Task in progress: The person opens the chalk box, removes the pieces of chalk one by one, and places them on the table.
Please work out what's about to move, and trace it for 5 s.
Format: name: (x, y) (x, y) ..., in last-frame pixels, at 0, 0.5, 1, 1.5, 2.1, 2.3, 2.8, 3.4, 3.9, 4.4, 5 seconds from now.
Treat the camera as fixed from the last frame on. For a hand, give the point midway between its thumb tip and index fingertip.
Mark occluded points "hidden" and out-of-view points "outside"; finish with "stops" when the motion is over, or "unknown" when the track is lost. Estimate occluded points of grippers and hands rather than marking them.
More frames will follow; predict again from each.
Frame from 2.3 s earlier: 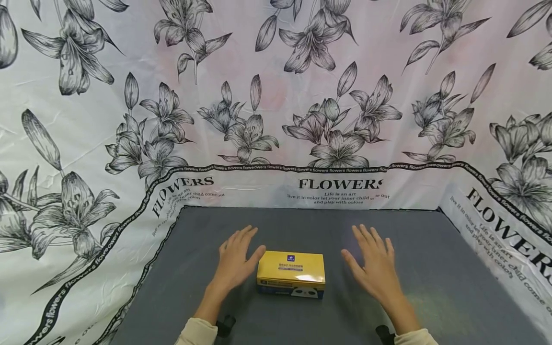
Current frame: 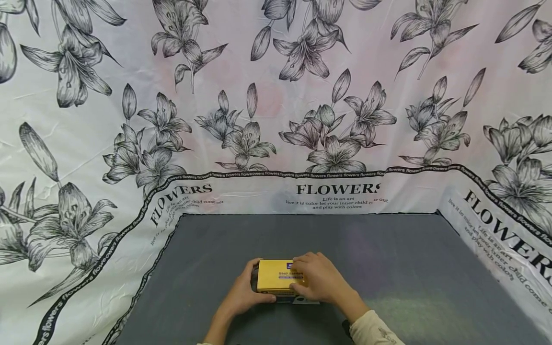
right hand: (295, 278) (295, 278) (299, 278) (305, 275) (306, 274) (306, 273) (306, 270) (314, 264) (334, 270) (327, 270) (322, 252)

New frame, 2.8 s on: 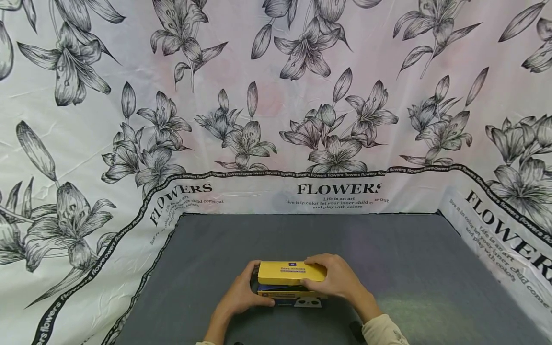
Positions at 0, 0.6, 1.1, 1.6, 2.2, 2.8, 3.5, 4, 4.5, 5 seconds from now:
left hand: (274, 279) (274, 279) (276, 279) (275, 280) (274, 279) (274, 279) (275, 280) (275, 280) (273, 277) (278, 266)
right hand: (306, 270) (315, 264) (334, 271) (328, 271) (323, 252) (322, 246) (322, 251) (324, 247) (327, 252) (311, 262)

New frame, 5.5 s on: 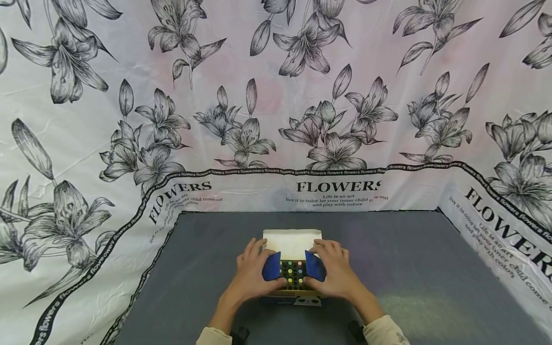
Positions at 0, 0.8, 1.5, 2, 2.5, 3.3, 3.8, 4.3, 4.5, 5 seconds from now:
left hand: (285, 264) (258, 258) (257, 273) (259, 276) (260, 279) (257, 276) (259, 265) (268, 268) stops
right hand: (310, 262) (337, 263) (337, 274) (330, 275) (326, 277) (331, 275) (333, 268) (323, 266) (318, 267) (311, 269)

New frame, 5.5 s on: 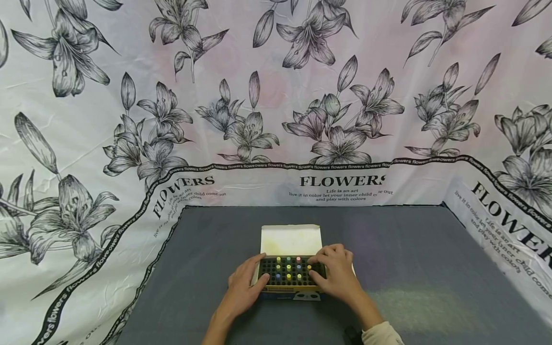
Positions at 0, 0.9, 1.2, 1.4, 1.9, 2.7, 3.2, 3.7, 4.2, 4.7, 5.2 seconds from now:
yellow chalk stick: (310, 267) (310, 268) (309, 268) (310, 268) (310, 268) (310, 265) (314, 260) (327, 258) (345, 262) (364, 267) (374, 281)
right hand: (313, 266) (313, 267) (313, 267) (312, 267) (312, 267) (312, 263) (321, 254) (333, 249) (353, 251) (370, 256) (376, 266)

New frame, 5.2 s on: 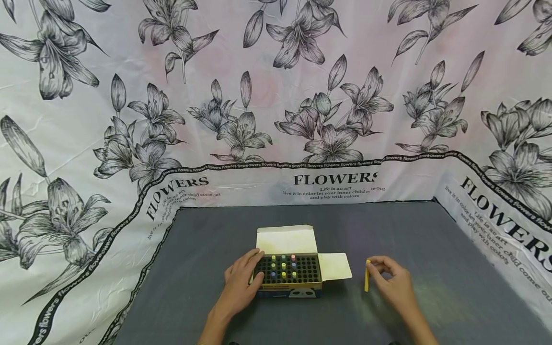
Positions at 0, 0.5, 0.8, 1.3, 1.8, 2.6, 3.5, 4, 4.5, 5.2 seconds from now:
yellow chalk stick: (367, 276) (365, 299) (366, 301) (365, 296) (366, 296) (363, 290) stops
right hand: (369, 262) (363, 280) (363, 284) (363, 279) (364, 280) (364, 258) (329, 258) (308, 266) (298, 272) (296, 273)

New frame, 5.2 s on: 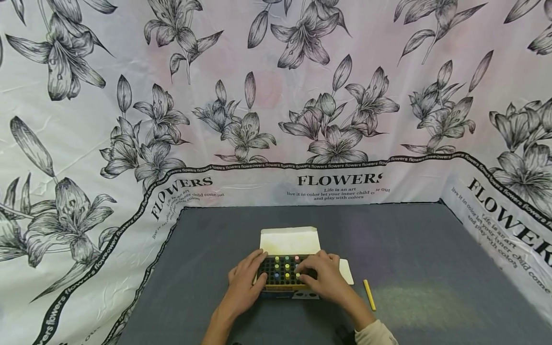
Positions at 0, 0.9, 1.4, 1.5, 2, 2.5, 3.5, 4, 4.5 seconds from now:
pale green chalk stick: (298, 276) (299, 273) (306, 263) (308, 262) (329, 259) (358, 262) (379, 290) (378, 295) (379, 296)
right hand: (300, 274) (302, 267) (314, 255) (317, 253) (336, 249) (364, 250) (376, 274) (375, 279) (375, 280)

